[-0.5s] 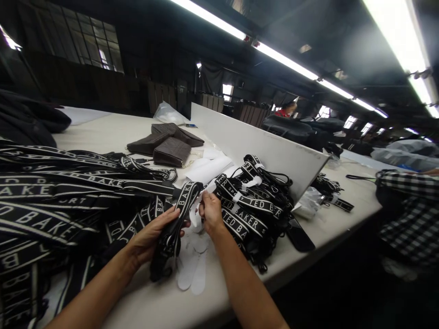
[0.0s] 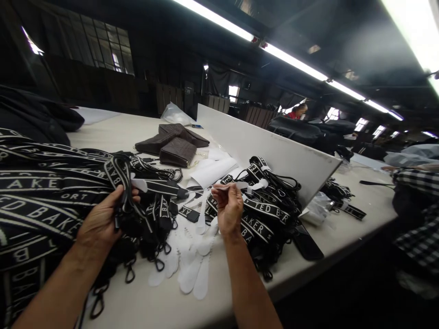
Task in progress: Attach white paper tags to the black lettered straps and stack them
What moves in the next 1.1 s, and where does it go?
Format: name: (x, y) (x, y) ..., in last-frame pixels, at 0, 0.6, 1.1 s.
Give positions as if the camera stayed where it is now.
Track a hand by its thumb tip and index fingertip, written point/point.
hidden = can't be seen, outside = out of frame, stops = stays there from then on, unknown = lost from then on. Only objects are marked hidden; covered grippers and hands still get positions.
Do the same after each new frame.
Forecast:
black lettered strap: (128, 203) (177, 220) (171, 223)
white paper tag: (139, 185) (169, 192) (197, 209)
left hand: (136, 189)/(140, 190) (183, 208)/(185, 208) (182, 206)/(182, 215)
right hand: (231, 181)/(226, 186) (194, 198)/(199, 199) unknown

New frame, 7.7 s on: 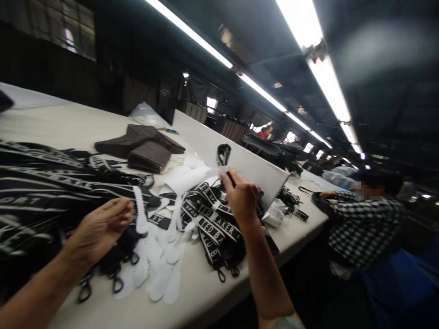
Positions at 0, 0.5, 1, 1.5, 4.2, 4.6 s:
black lettered strap: hidden hidden hidden (98, 177) (160, 234) (143, 233)
left hand: (135, 205)/(126, 209) (93, 195)/(87, 198) (72, 195)/(71, 199) (106, 200)/(106, 206) (150, 193)/(155, 192) (126, 190)/(134, 186)
right hand: (224, 177)/(226, 172) (200, 187)/(195, 186) (123, 202)/(115, 198) (90, 190)/(86, 179) (190, 198)/(185, 194) (155, 244)/(149, 243)

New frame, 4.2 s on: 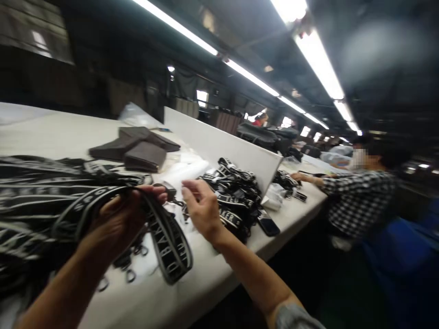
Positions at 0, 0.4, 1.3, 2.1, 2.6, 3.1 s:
black lettered strap: (156, 224) (140, 225) (135, 238) (170, 233) (152, 244) (151, 231)
left hand: (141, 188)/(146, 187) (115, 186)/(124, 183) (41, 182)/(45, 188) (61, 182)/(90, 183) (22, 186)/(48, 180) (30, 189)/(54, 184)
right hand: (181, 188)/(177, 185) (152, 233)/(148, 234) (185, 238)/(180, 245) unknown

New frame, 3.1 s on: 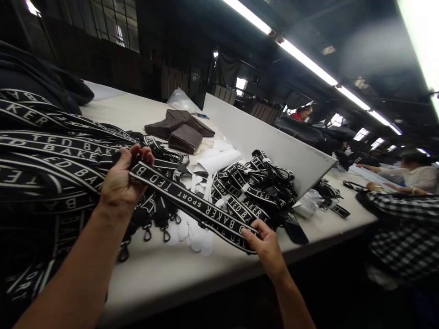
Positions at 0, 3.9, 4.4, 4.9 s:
black lettered strap: (192, 205) hidden hidden (181, 198)

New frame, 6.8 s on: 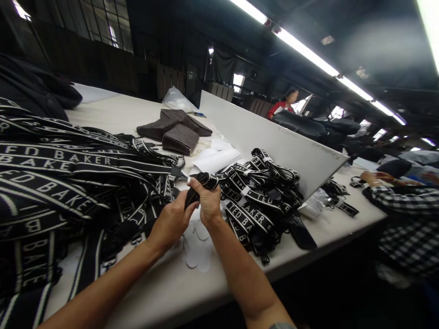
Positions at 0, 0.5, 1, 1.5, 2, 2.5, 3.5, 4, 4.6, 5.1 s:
black lettered strap: (194, 194) (139, 187) (155, 187) (158, 190) (160, 185) (160, 185) (166, 189) (91, 170) (86, 165) (172, 193)
white paper tag: hidden (187, 198) (185, 190) (178, 202) (179, 186) (179, 189) (182, 186) (151, 157) (149, 160) (194, 177)
left hand: (194, 202)/(191, 195) (142, 169)/(146, 176) (164, 175)/(164, 180) (174, 181)/(172, 179) (179, 187)/(169, 184) (178, 190)/(168, 183) (185, 188)/(173, 186) (121, 163)/(108, 165) (128, 163)/(111, 160) (188, 189)/(182, 186)
right hand: (191, 178)/(197, 181) (191, 190)/(193, 191) (183, 185)/(185, 190) (171, 197)/(178, 197) (180, 187)/(178, 189) (175, 192)/(173, 194) (181, 186)/(181, 188) (238, 170)/(236, 171) (196, 186)/(193, 184) (202, 174)/(194, 177)

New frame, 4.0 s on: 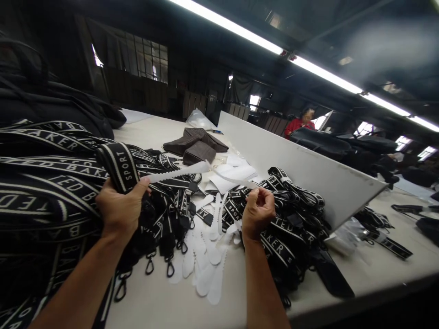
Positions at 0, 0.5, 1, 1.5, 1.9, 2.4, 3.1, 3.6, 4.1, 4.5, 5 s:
black lettered strap: (127, 183) (125, 179) (190, 208) (196, 220) (186, 223) (190, 218) (197, 213) (189, 215) (184, 207) (184, 213) (190, 212)
white paper tag: (175, 173) (174, 176) (211, 194) (196, 194) (183, 193) hidden hidden (186, 190) (180, 193) (185, 196) (194, 200)
left hand: (150, 177)/(140, 178) (156, 178)/(144, 175) (205, 206)/(200, 202) (207, 214)/(206, 216) (200, 209)/(196, 213) unknown
right hand: (255, 189)/(253, 189) (212, 203)/(210, 200) (219, 192)/(211, 194) (201, 214)/(201, 222) (199, 211)/(200, 221) unknown

